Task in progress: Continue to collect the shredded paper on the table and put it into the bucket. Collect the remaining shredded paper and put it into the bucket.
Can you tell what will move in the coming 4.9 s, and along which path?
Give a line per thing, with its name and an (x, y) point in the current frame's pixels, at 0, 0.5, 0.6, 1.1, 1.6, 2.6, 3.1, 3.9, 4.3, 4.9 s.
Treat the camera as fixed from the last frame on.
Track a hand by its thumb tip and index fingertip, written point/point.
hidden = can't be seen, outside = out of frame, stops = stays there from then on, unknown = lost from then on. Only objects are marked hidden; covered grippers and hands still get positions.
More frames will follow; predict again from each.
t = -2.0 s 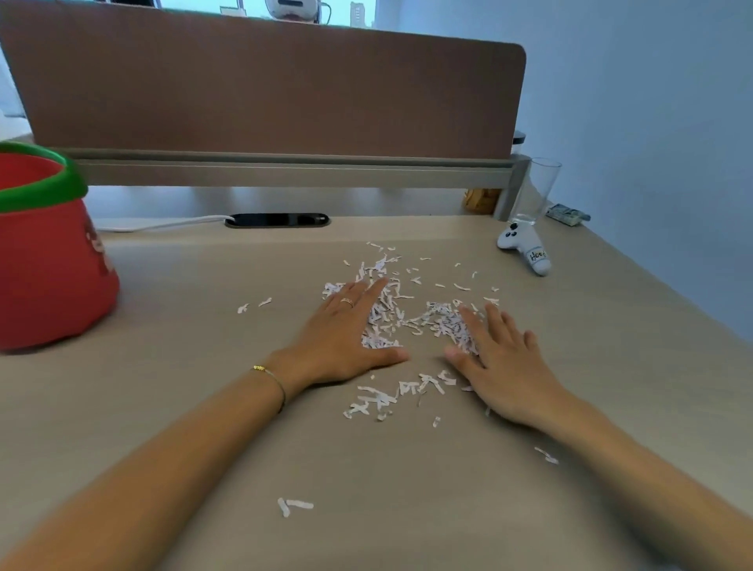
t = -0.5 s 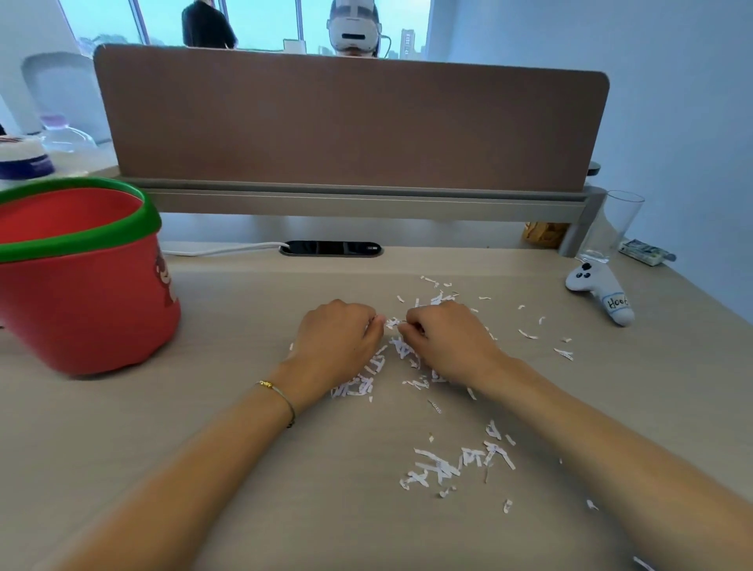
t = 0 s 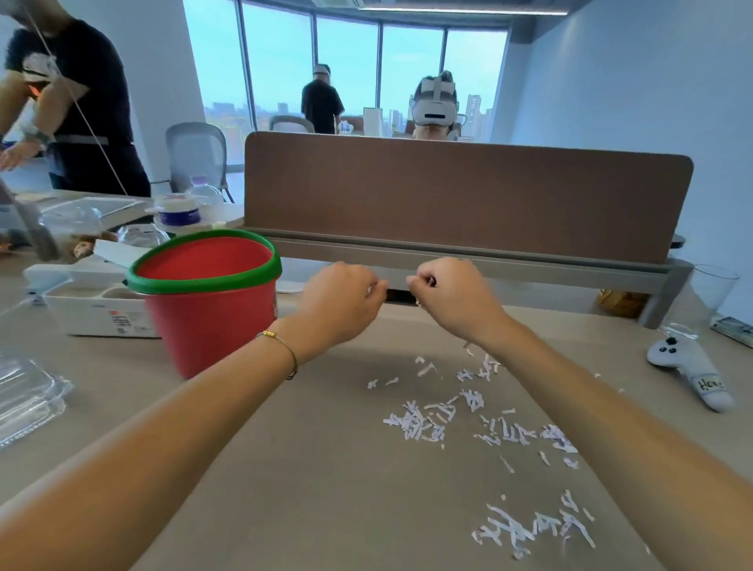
white shredded paper: (398, 286) (299, 219) (291, 219) (288, 250) (264, 210) (461, 427) (461, 427) (461, 427) (518, 427) (486, 406)
left hand: (384, 275)/(366, 299) (260, 197)/(241, 230) (248, 203)/(231, 232) (246, 243)/(239, 259) (192, 232)/(217, 240) (182, 232)/(196, 228) (301, 260)/(305, 262) outside/(494, 484) (517, 489)/(479, 390) (493, 431)/(484, 365)
right hand: (415, 277)/(430, 304) (306, 211)/(321, 239) (295, 210)/(313, 239) (289, 214)/(307, 240) (236, 203)/(257, 224) (210, 223)/(196, 230) (355, 290)/(335, 292) (529, 515)/(522, 445) outside/(600, 482) (492, 434)/(500, 381)

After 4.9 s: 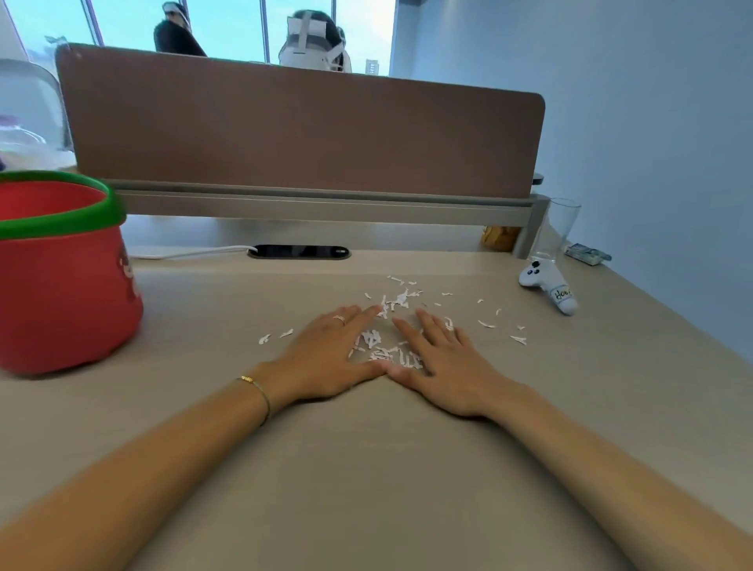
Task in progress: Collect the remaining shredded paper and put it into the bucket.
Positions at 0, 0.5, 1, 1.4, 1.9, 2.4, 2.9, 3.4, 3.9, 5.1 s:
white shredded paper: (388, 345) (389, 350) (380, 346) (335, 252) (211, 186) (167, 188) (103, 172) (102, 239) (376, 366) (376, 366)
left hand: (390, 361)/(380, 303) (382, 340)/(355, 347) (365, 320)/(337, 337) (303, 234)/(277, 259) (73, 132)/(38, 163) (48, 169)/(22, 191) (39, 214)/(12, 214) outside outside/(18, 171) (289, 315)/(287, 287)
right hand: (389, 364)/(396, 316) (397, 343)/(406, 345) (389, 332)/(409, 343) (342, 237)/(358, 254) (196, 171)/(216, 200) (133, 156)/(151, 174) (40, 136)/(77, 162) outside (44, 170)/(18, 167) (380, 295)/(377, 276)

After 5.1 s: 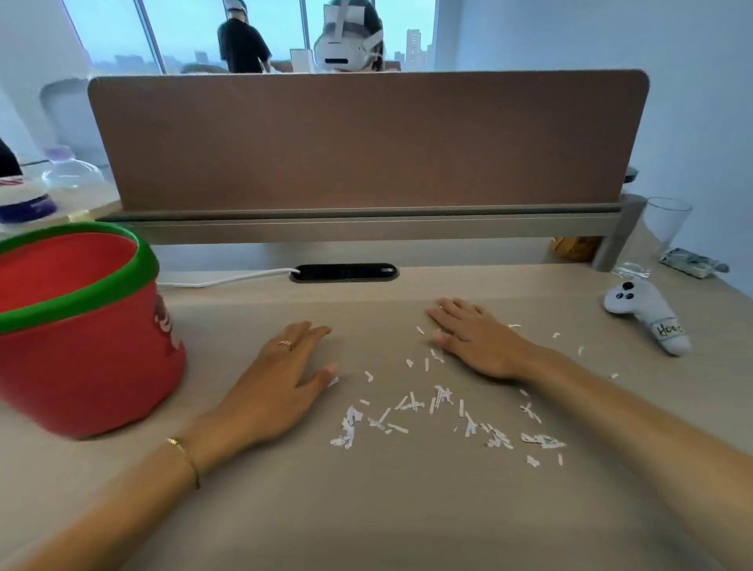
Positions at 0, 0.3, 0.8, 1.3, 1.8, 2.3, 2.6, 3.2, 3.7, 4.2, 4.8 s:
white shredded paper: (435, 410) (380, 412) (495, 413) (480, 400) (496, 409) (460, 402) (457, 403) (484, 386) (568, 382) (585, 382) (569, 388)
left hand: (333, 364)/(330, 327) (357, 384)/(346, 339) (503, 392)/(497, 346) (481, 398)/(469, 347) (517, 404)/(508, 366) (427, 371)/(439, 354) (416, 358)/(430, 338) (433, 472)/(422, 376) (538, 400)/(529, 344) (563, 444)/(559, 398) (586, 478)/(559, 397)
right hand: (434, 331)/(429, 304) (409, 398)/(393, 352) (547, 355)/(547, 326) (527, 399)/(518, 349) (678, 537)/(664, 456) (464, 398)/(465, 347) (429, 428)/(443, 381) (475, 363)/(494, 394) (571, 352)/(579, 367) (585, 350)/(603, 364) (573, 356)/(590, 374)

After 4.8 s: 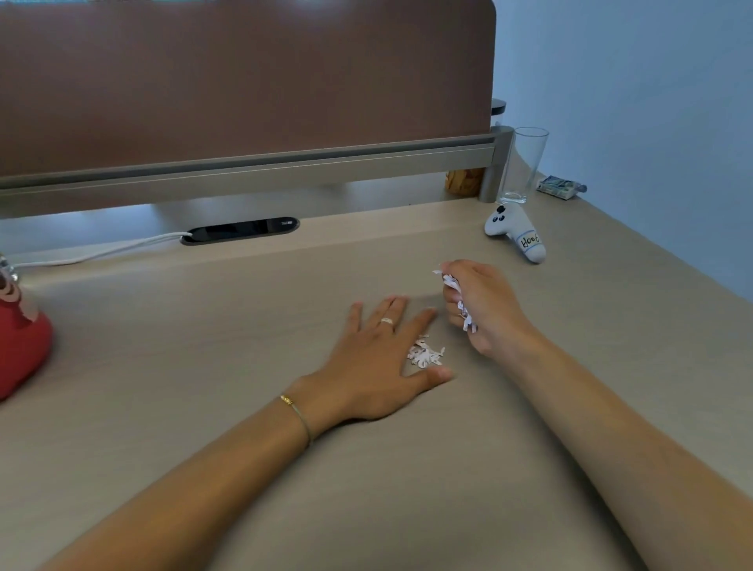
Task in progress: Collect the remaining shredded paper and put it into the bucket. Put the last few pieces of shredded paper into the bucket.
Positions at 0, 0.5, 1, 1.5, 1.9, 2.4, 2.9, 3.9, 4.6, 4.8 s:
white shredded paper: (456, 306) (453, 305) (422, 283) (233, 186) (27, 160) outside outside (394, 345) (394, 345) (402, 345)
left hand: (449, 367)/(433, 308) (426, 339)/(388, 346) (347, 267)/(316, 299) (72, 128)/(41, 191) outside outside outside outside/(11, 178) (366, 382)/(357, 316) (396, 394)/(382, 323)
right hand: (442, 270)/(451, 281) (441, 278)/(454, 287) (393, 260)/(410, 266) (145, 144)/(157, 149) outside outside outside (17, 186)/(5, 187) (452, 356)/(452, 312) (435, 372)/(432, 326)

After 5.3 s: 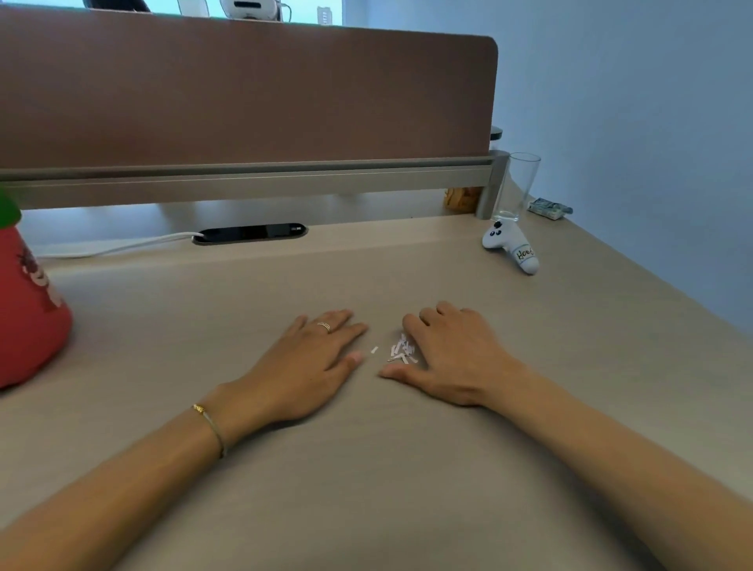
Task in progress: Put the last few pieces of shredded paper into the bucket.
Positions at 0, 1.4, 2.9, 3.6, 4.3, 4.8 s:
white shredded paper: (402, 350) (410, 361) (372, 307) (1, 148) outside outside
left hand: (361, 348)/(366, 318) (404, 379)/(418, 339) (324, 309)/(330, 315) outside outside outside
right hand: (382, 366)/(412, 335) (431, 304)/(449, 327) (398, 288)/(419, 310) (25, 108)/(49, 133) outside outside

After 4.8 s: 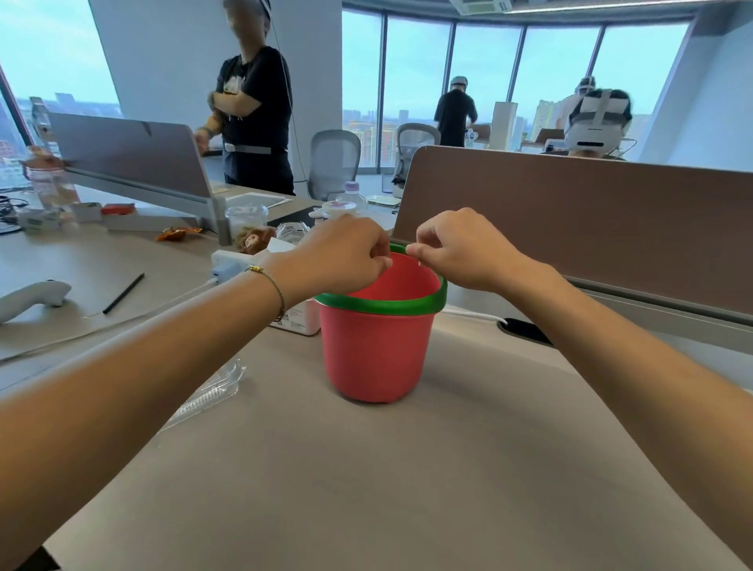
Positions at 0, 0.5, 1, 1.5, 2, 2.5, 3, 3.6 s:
white shredded paper: (419, 261) outside outside outside outside (728, 441) (520, 265) hidden
left hand: (392, 257)/(387, 259) (594, 354)/(592, 354) (705, 517)/(700, 519) (692, 527)/(685, 531) (686, 533)/(684, 540) (627, 435)/(631, 435) (440, 274)/(448, 277) (364, 255)/(371, 259)
right hand: (406, 247)/(427, 264) (612, 329)/(627, 357) outside outside outside (724, 434)/outside (518, 263)/(543, 278) (420, 262)/(396, 273)

